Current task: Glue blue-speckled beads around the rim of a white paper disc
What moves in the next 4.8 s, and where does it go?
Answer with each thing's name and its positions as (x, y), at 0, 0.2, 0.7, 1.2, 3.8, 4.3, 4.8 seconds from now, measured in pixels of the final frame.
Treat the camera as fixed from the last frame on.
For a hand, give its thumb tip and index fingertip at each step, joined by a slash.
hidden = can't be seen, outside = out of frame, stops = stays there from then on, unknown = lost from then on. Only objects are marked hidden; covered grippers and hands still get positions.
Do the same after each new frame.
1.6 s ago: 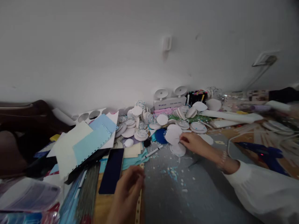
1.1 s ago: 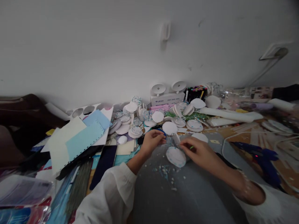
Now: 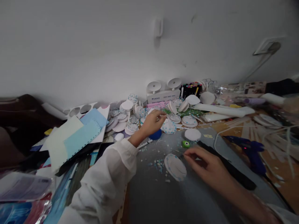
white paper disc with beaded wire rim: (176, 167) (168, 170) (144, 196) (146, 191) (145, 175) (141, 166) (145, 164)
teal tweezers: (182, 156) (182, 156) (182, 156) hidden hidden (187, 155) (182, 163)
left hand: (166, 118)/(167, 117) (166, 142)/(164, 137) (137, 189)/(138, 180) (134, 184)/(136, 178) (137, 177)/(137, 164) (131, 173)/(137, 154) (147, 174)/(146, 151)
right hand: (187, 156)/(185, 158) (179, 158)/(177, 161) (191, 160)/(182, 156) (186, 152)/(182, 152) unknown

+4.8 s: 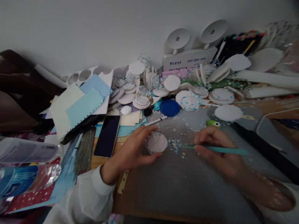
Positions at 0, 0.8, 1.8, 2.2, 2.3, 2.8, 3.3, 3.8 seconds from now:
white paper disc with beaded wire rim: (157, 143) (163, 165) (154, 145) stops
teal tweezers: (216, 149) (191, 153) (206, 142) (203, 143) (203, 143) (196, 145) (202, 137) (204, 139)
left hand: (159, 154)/(160, 128) (169, 188)/(169, 137) (159, 157)/(153, 125) (159, 159)/(156, 127) (159, 157)/(157, 128) (158, 155)/(157, 131) (155, 152)/(154, 129) outside
right hand: (195, 145)/(201, 144) (178, 149)/(188, 149) (187, 142)/(190, 141) (186, 142)/(191, 144) (185, 142)/(191, 145) (183, 144)/(187, 146) (188, 136)/(196, 139) (189, 138)/(198, 140)

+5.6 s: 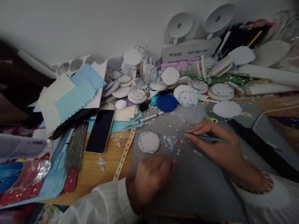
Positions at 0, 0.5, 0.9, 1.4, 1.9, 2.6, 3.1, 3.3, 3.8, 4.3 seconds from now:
teal tweezers: (206, 138) (203, 140) (201, 142) (198, 139) (201, 144) (196, 146) (197, 145) (196, 145) (196, 143) (217, 138)
left hand: (173, 163)/(170, 170) (172, 169)/(176, 162) (174, 182)/(178, 174) (171, 181)/(177, 174) (171, 161)/(173, 159) (169, 157)/(174, 162) (169, 157)/(175, 160) (169, 157)/(176, 159) (170, 159)/(176, 161) (176, 151)/(173, 162)
right hand: (189, 134)/(195, 137) (185, 139)/(192, 141) (183, 140)/(191, 143) (182, 138)/(190, 141) (189, 145)/(201, 146) (184, 148)/(195, 148) (184, 146)/(197, 148) (184, 147)/(196, 148) (185, 143)/(196, 147) (197, 135)/(207, 139)

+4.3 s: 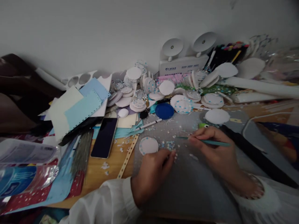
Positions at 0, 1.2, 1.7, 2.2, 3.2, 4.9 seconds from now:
teal tweezers: (206, 141) (156, 206) (148, 203) (153, 183) (153, 182) (166, 196)
blue hot glue gun: (283, 128) (283, 128) (275, 132) (263, 137) (198, 146) outside
left hand: (173, 155)/(172, 165) (162, 187)/(145, 197) (154, 184)/(139, 194) (158, 171)/(144, 178) (157, 172)/(147, 178) (163, 171)/(157, 186)

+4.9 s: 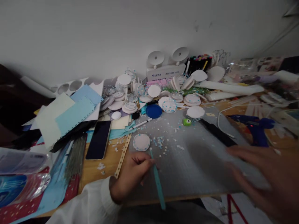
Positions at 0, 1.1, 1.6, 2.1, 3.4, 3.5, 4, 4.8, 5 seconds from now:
white paper disc with beaded wire rim: (142, 142) (142, 144) (145, 150) (145, 151) (144, 149) (143, 147) (142, 143) stops
teal tweezers: (157, 179) (174, 150) (176, 157) (176, 159) (182, 145) (181, 138) (178, 136) (174, 139) (177, 137)
left hand: (154, 159)/(150, 174) (147, 153)/(143, 130) (153, 162)/(142, 134) (152, 162)/(141, 136) (150, 158)/(139, 134) (148, 157)/(138, 134) (143, 150)/(139, 131) (145, 150)/(138, 129) (137, 145)/(135, 135)
right hand: (214, 171)/(212, 170) (165, 143)/(173, 146) (166, 151)/(175, 154) (166, 155)/(176, 158) (174, 137)/(178, 139) (176, 133)/(176, 135) (166, 135)/(167, 133) (165, 139)/(166, 139) (166, 138)/(168, 138)

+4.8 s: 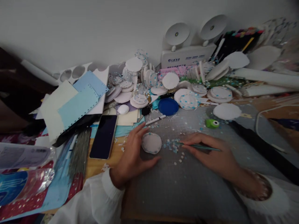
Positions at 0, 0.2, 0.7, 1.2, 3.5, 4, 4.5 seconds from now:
teal tweezers: (199, 147) (204, 147) (204, 166) (196, 166) (158, 184) stops
left hand: (157, 155)/(150, 130) (148, 150)/(147, 138) (166, 179)/(171, 172) (164, 169)/(167, 170) (164, 168)/(159, 184) (164, 167)/(158, 181) (165, 166)/(153, 179)
right hand: (185, 145)/(186, 145) (187, 145)/(190, 146) (190, 167)/(193, 167) (186, 169)/(188, 168) unknown

